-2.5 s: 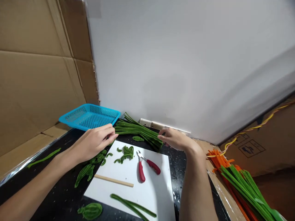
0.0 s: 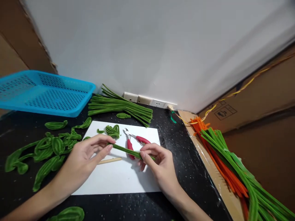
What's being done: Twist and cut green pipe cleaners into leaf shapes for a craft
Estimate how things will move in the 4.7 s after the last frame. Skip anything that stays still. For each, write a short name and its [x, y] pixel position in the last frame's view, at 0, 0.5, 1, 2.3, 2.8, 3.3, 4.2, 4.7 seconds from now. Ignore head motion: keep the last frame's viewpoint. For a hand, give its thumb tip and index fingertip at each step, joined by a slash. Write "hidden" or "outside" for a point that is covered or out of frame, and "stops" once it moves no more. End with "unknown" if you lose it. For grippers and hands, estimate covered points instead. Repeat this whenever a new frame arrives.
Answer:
long folded green pipe cleaner: [133, 153] [136, 149] [135, 153] [128, 158] [127, 167] [144, 165] [165, 179] [151, 199]
thin wooden stick: [105, 161] [105, 161] [99, 160] [113, 157] [110, 150] [110, 149] [121, 166] [125, 163]
left hand: [117, 146]/[115, 143] [103, 134]/[108, 136] [109, 162]/[102, 156] [119, 157]/[122, 141] [115, 150]/[118, 145] [114, 151]/[117, 155] [125, 167]/[131, 165] [127, 161]/[132, 152]
right hand: [141, 151]/[140, 153] [143, 150]/[142, 149] [142, 153]/[141, 150] [145, 176]/[134, 171] unknown

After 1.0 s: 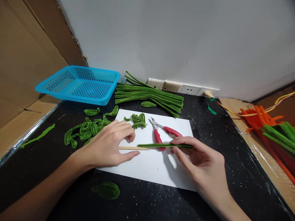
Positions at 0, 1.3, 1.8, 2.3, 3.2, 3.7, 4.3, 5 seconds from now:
long folded green pipe cleaner: [165, 145] [158, 150] [156, 158] [180, 162] [211, 185] [191, 202] [207, 191] [234, 145]
thin wooden stick: [129, 148] [143, 147] [138, 139] [139, 138] [152, 158] [157, 155] [152, 175] [140, 185]
left hand: [137, 150]/[130, 144] [147, 147]/[149, 131] [143, 139]/[144, 134] [142, 140]/[145, 145] [156, 159]/[161, 157] [157, 153]/[162, 144] [161, 166]/[166, 146] [153, 175]/[153, 156]
right hand: [174, 147]/[172, 143] [180, 172]/[167, 165] unknown

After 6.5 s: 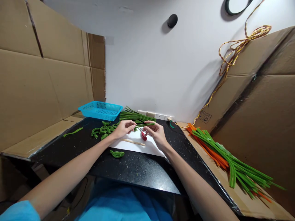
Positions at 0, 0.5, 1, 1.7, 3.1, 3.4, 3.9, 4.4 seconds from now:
long folded green pipe cleaner: [145, 125] [141, 128] stops
right hand: [144, 127]/[145, 123] [144, 127]/[144, 129] [143, 127]/[142, 132] [141, 131]/[139, 131] [142, 131]/[140, 134] [141, 132]/[140, 136] [141, 131]/[140, 135] [143, 130]/[139, 129]

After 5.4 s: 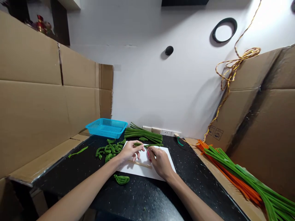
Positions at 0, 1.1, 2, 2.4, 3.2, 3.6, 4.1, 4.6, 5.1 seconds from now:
right hand: [149, 149]/[147, 155] [150, 149]/[149, 157] [149, 152]/[148, 157] [150, 153]/[148, 158] [148, 153]/[147, 157] [148, 153]/[145, 152] [148, 152]/[144, 149] [146, 147]/[149, 156] [151, 150]/[147, 148]

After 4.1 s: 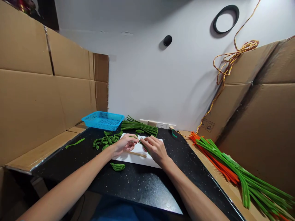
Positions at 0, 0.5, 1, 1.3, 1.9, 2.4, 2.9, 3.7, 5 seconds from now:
left hand: [140, 140]/[137, 141] [144, 139]/[141, 141] [142, 139]/[139, 140] [143, 140]/[140, 141] [145, 140]/[143, 141] [143, 139]/[140, 140] [144, 141]/[141, 142] [142, 138]/[140, 138] [142, 136]/[138, 137]
right hand: [144, 143]/[140, 140] [142, 138]/[145, 146] [147, 140]/[143, 139] [146, 143]/[140, 141] [143, 137]/[145, 146] [145, 142]/[142, 139] [141, 139]/[143, 145] [146, 139]/[144, 138] [140, 143]/[142, 145]

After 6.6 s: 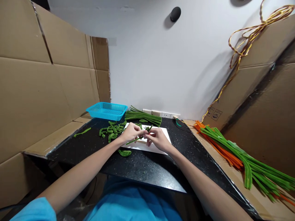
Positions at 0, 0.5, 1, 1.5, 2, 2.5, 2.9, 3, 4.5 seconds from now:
long folded green pipe cleaner: [145, 133] [154, 125] [151, 125] [151, 126] [150, 128] [149, 130] [148, 128] stops
left hand: [149, 131]/[141, 137] [148, 127]/[149, 122] [150, 130]/[149, 128] [148, 127]/[145, 128] [150, 131]/[148, 131] [147, 132]/[146, 133] [147, 129]/[146, 130] [148, 129]/[147, 130] [148, 127]/[145, 133]
right hand: [142, 135]/[144, 138] [153, 123]/[152, 125] [150, 125]/[150, 127] [148, 126]/[148, 130] [145, 133]/[144, 133] unknown

